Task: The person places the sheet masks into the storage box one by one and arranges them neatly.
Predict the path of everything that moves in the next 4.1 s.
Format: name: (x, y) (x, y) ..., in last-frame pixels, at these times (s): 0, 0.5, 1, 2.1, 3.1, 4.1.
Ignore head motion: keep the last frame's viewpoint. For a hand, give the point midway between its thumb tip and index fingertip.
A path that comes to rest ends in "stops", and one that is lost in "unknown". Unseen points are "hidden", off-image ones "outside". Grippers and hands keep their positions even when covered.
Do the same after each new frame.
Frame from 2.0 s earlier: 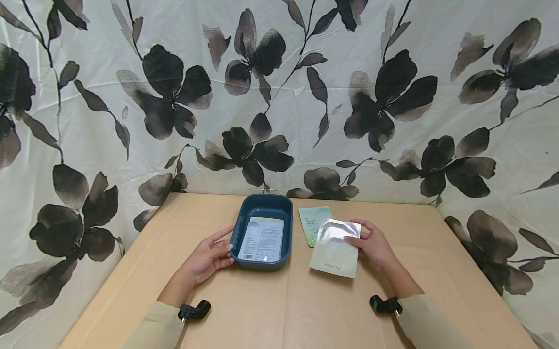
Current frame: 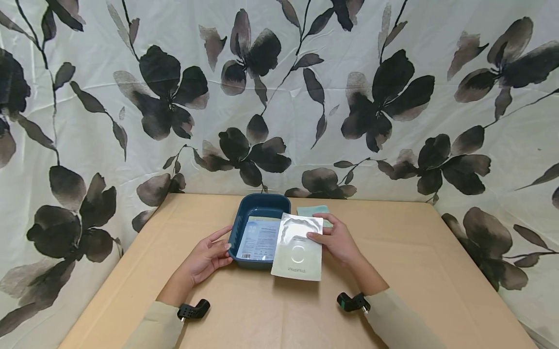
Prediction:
cream and silver sheet mask packet: (299, 247) (288, 240) (276, 240) (270, 231) (263, 231) (262, 234)
right hand: (309, 226) (299, 220) (288, 219) (281, 210) (271, 210) (272, 214)

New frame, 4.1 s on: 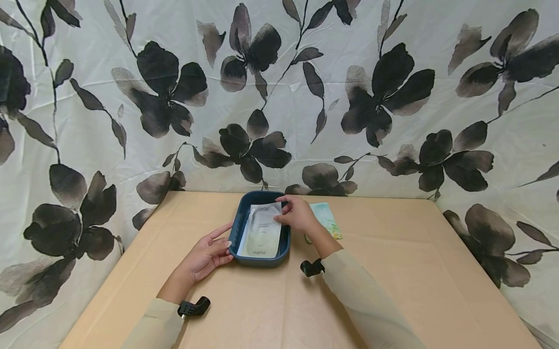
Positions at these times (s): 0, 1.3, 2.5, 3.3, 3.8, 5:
right hand: (273, 210) (283, 212) (315, 206) (325, 204) (324, 205) (323, 208)

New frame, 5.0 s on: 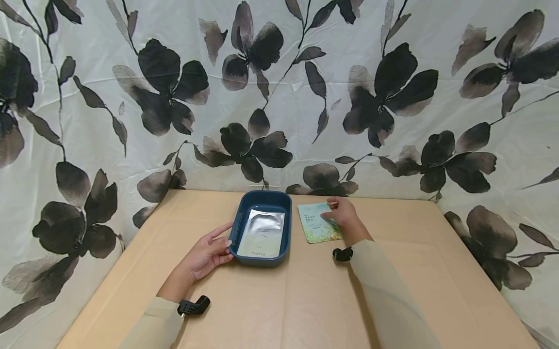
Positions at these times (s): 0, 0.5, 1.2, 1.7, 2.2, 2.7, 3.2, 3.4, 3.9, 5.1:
green floral sheet mask packet: (319, 222) (318, 222) (321, 222) (321, 226) (318, 229) (319, 231) (320, 231) (321, 232) (321, 232) (286, 229)
right hand: (324, 208) (323, 209) (326, 210) (327, 211) (328, 215) (329, 218) (331, 218) (333, 218) (333, 218) (297, 213)

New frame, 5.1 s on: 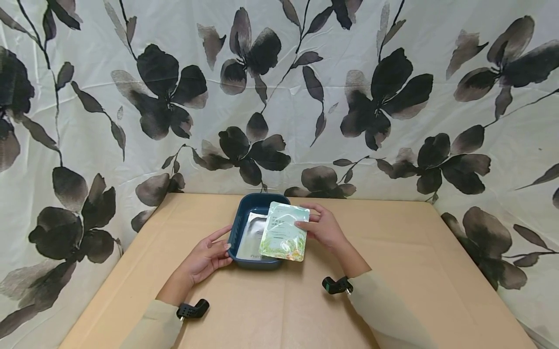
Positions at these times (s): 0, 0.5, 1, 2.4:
green floral sheet mask packet: (286, 232) (278, 232) (273, 232) (261, 234)
right hand: (296, 215) (290, 214) (284, 213) (269, 217)

